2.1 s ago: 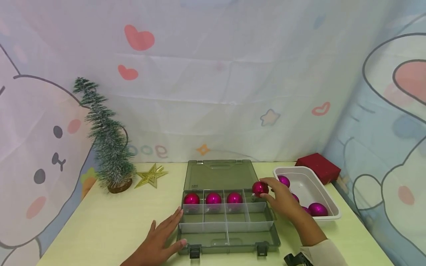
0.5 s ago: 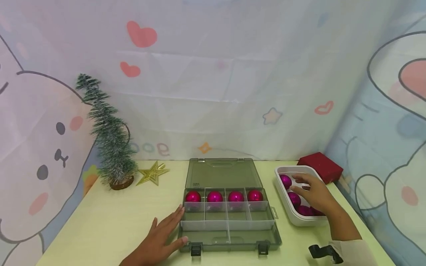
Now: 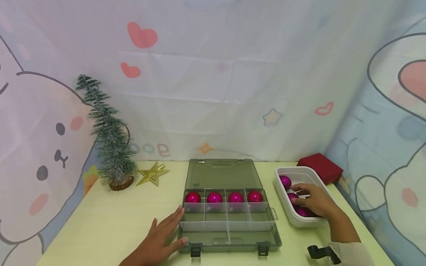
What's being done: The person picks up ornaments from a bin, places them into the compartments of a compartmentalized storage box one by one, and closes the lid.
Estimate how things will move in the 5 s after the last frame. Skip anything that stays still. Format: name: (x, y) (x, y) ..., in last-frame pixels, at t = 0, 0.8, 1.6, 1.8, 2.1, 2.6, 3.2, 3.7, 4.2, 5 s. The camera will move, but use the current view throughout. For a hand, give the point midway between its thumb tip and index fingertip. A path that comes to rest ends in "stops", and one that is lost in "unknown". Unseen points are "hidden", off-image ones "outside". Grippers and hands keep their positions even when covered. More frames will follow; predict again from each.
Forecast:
purple ball ornament: (292, 199) (294, 196) (294, 182) (292, 178) (284, 174) (256, 178) (220, 187) (205, 193) (198, 203) (194, 212)
right hand: (284, 192) (285, 192) (289, 176) (287, 172) (280, 170) (253, 173) (219, 182) (205, 189) (198, 196) (194, 206)

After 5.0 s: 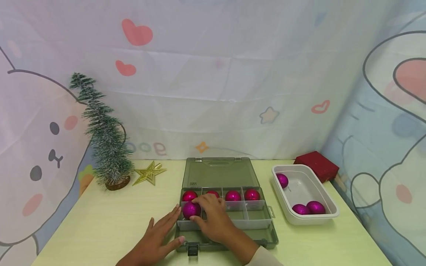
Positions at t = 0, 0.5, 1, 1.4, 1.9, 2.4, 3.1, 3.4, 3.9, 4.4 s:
right hand: (191, 205) (192, 205) (192, 205) (195, 201) (225, 191) (246, 189) (286, 187) (300, 189) (304, 194) (305, 197)

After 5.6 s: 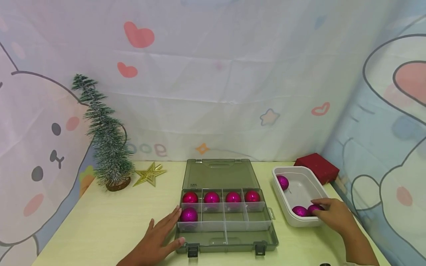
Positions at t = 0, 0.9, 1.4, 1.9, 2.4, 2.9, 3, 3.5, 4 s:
purple ball ornament: (315, 211) (315, 195) (307, 188) (294, 188) (277, 186) (255, 187) (250, 188) (230, 192) (221, 201)
right hand: (304, 201) (307, 188) (302, 185) (290, 185) (274, 183) (253, 184) (249, 184) (230, 188) (222, 196)

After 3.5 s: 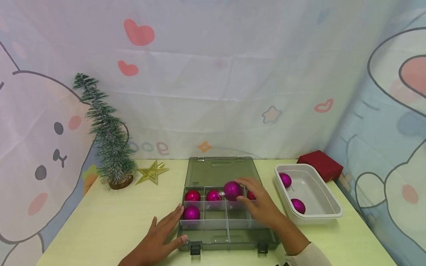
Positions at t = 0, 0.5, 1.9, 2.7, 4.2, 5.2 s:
purple ball ornament: (232, 191) (223, 199) (216, 210) (214, 213) stops
right hand: (233, 186) (224, 194) (216, 204) (232, 193) (291, 193) (290, 199)

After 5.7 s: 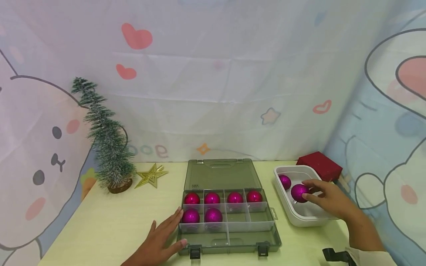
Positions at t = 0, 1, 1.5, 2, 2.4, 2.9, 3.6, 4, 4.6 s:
purple ball ornament: (300, 193) (263, 194) (246, 202) (240, 208) (239, 211) (235, 215) stops
right hand: (294, 187) (262, 188) (246, 197) (241, 203) (239, 206) (238, 207) (246, 198) (262, 184) (280, 174)

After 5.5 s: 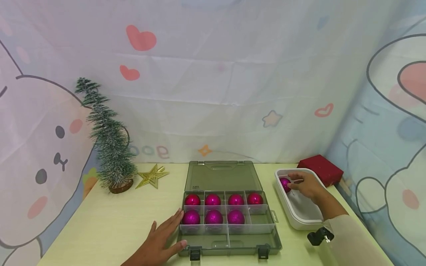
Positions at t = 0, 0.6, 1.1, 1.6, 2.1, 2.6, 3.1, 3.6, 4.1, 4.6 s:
purple ball ornament: (285, 185) (286, 185) (289, 183) (297, 178) (290, 181) (278, 191) (269, 200) (265, 206) (261, 211) (261, 214)
right hand: (282, 178) (279, 181) (285, 177) (292, 170) (286, 174) (272, 186) (264, 195) (260, 200) (257, 204) (256, 207)

